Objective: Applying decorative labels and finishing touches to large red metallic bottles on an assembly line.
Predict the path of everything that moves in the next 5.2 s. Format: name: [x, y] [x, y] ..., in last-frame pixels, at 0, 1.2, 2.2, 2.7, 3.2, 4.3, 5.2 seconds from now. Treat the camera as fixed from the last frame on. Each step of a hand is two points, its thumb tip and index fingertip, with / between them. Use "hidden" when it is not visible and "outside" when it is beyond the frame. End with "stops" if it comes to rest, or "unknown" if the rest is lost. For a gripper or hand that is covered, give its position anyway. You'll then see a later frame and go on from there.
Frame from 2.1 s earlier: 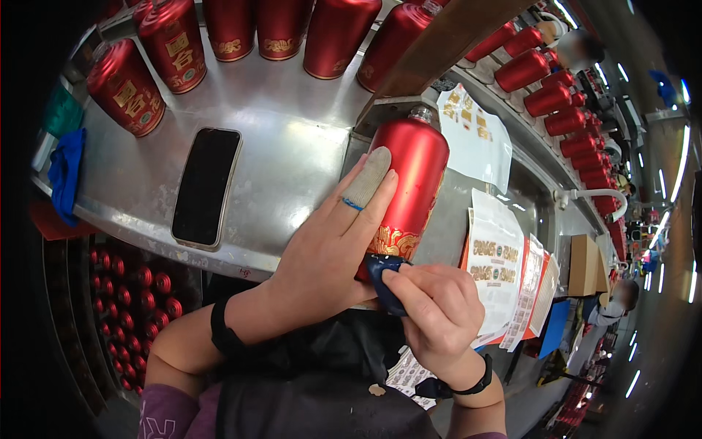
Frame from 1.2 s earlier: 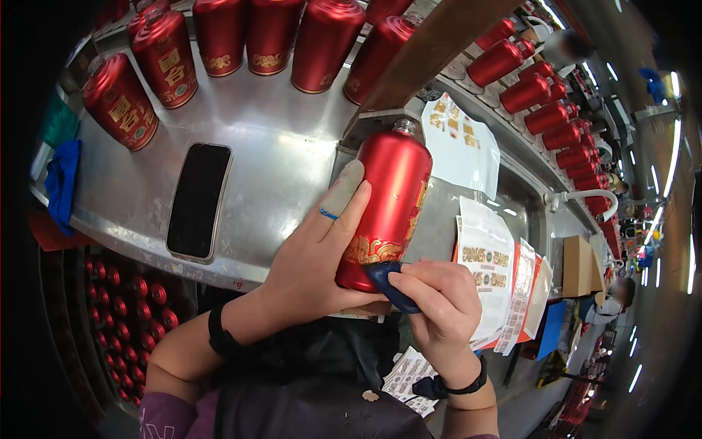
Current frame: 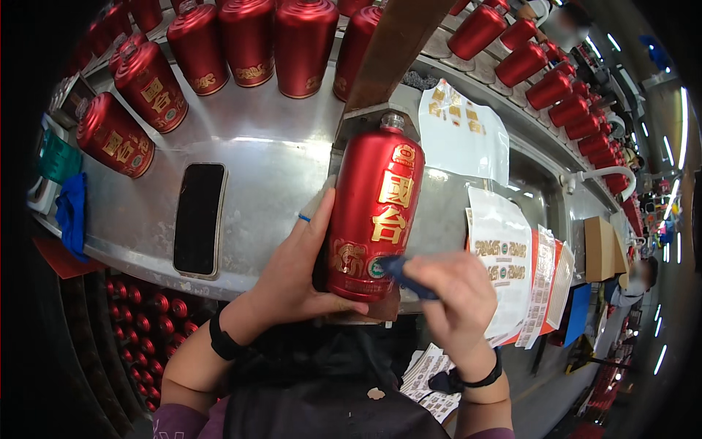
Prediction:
dark blue scraper: [404, 275] [390, 300] [393, 271] [395, 280] [375, 287] [412, 300] [411, 269]
left hand: [362, 313]/[330, 188] [353, 296]/[326, 187] [357, 297]/[343, 198] [359, 297]/[343, 204] [357, 295]/[348, 209] [344, 290]/[329, 200] [348, 301]/[328, 205]
right hand: [425, 290]/[410, 264] [403, 310]/[391, 295] [412, 286]/[396, 259] [412, 298]/[390, 269] [397, 304]/[372, 270] [405, 311]/[388, 279] [395, 272]/[410, 253]

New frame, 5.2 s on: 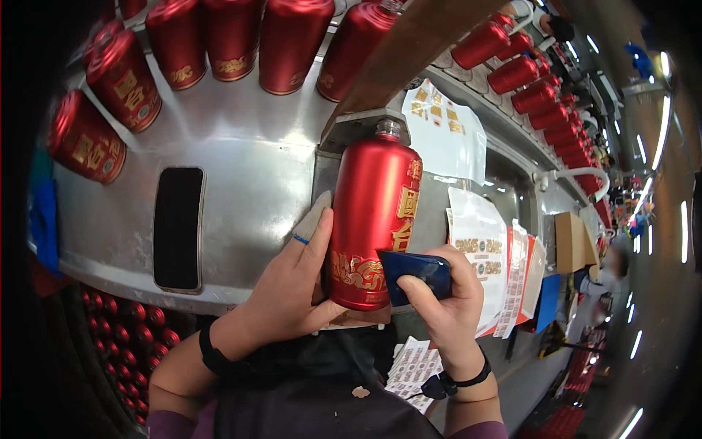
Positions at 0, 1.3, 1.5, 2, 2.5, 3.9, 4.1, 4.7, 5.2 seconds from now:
red metallic bottle with gold lettering: [374, 215] [354, 210] [346, 208] [360, 210] [382, 212] [381, 215] [374, 215] [390, 216] [381, 210]
dark blue scraper: [414, 274] [413, 261] [426, 267] [399, 300] [403, 274] [380, 328] [382, 307] [508, 314] [510, 330]
left hand: [350, 305]/[331, 214] [329, 289]/[305, 204] [322, 287]/[307, 214] [334, 286]/[318, 209] [343, 282]/[340, 204] [356, 295]/[356, 240] [354, 299]/[355, 242] [340, 297]/[348, 248] [267, 273]/[269, 237]
right hand: [400, 278]/[412, 259] [402, 267]/[406, 250] [417, 273]/[429, 252] [404, 303]/[401, 285] [411, 292]/[404, 270] [406, 333]/[378, 318] [395, 329]/[373, 316] [518, 303]/[512, 291] [530, 319]/[517, 318]

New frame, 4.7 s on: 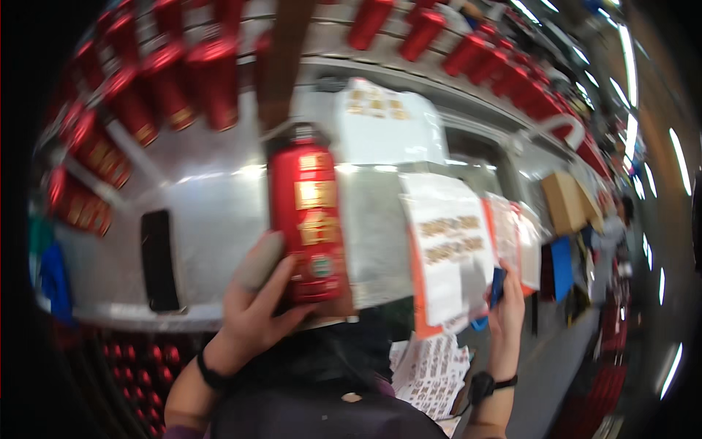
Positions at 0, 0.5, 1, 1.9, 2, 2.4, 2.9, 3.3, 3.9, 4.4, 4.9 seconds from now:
dark blue scraper: [497, 288] [514, 303] [521, 289] [524, 280] [524, 279] [522, 284] [546, 261] [499, 371] [386, 371] [377, 337] [376, 331]
thin gold decal strip: hidden hidden hidden hidden hidden [527, 256] [544, 228] [417, 332] [340, 305] [309, 295] [309, 292]
left hand: [299, 305]/[285, 257] [232, 296]/[226, 264] [215, 279]/[213, 250] [207, 278]/[209, 253] [208, 277]/[209, 252] [207, 277]/[209, 253] [217, 299]/[214, 263] [419, 372]/[434, 313] [324, 318]/[326, 310] [280, 303]/[273, 296] [281, 299]/[271, 295]
right hand: [505, 274]/[496, 264] [532, 286]/[518, 290] [527, 272]/[525, 273] [541, 265]/[541, 270] [541, 265]/[541, 269] [532, 268]/[533, 272] [555, 235]/[557, 234] [462, 334]/[464, 325] [340, 340]/[324, 310] [336, 295]/[345, 296] [332, 292]/[345, 291]

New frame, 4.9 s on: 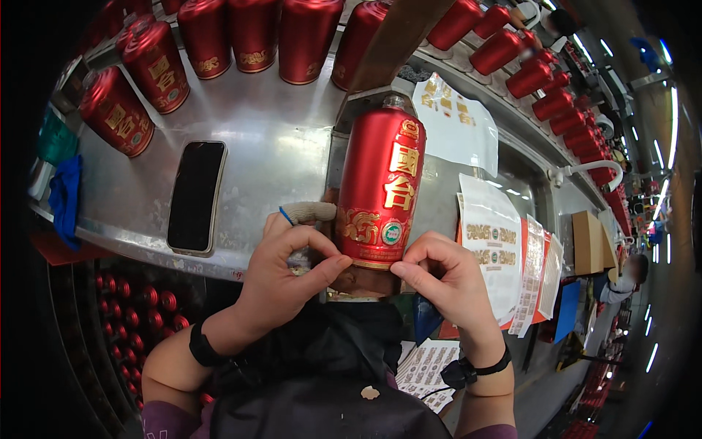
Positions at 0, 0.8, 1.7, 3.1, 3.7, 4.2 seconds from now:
red metallic bottle with gold lettering: [383, 187] [383, 187] [383, 187] [376, 179] [375, 179] [365, 175]
dark blue scraper: [427, 317] [424, 315] [422, 317] [427, 300] [421, 303] [413, 306]
left hand: [344, 264]/[333, 258] [341, 264]/[330, 261] [338, 265]/[325, 260] [339, 254]/[316, 187] [331, 300]/[350, 278] [334, 298]/[367, 293]
right hand: [395, 270]/[404, 272] [394, 268]/[403, 272] [390, 268]/[401, 273] [402, 263]/[404, 259] [393, 261]/[397, 264] [379, 263]/[382, 267]

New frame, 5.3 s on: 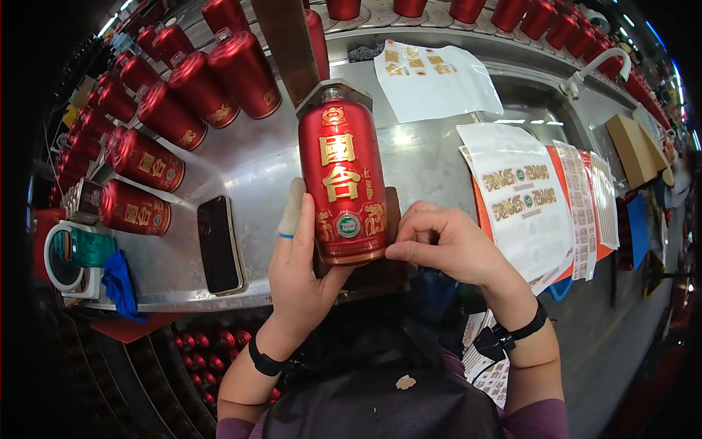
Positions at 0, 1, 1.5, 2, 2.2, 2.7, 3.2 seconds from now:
dark blue scraper: [437, 290] [438, 293] [438, 290] [434, 289] [435, 287] [435, 291] [449, 300]
left hand: [354, 256]/[309, 192] [351, 256]/[300, 194] [349, 259]/[308, 199] [341, 295]/[343, 270] [362, 285]/[378, 261] [368, 291]/[387, 273] [354, 257]/[335, 203]

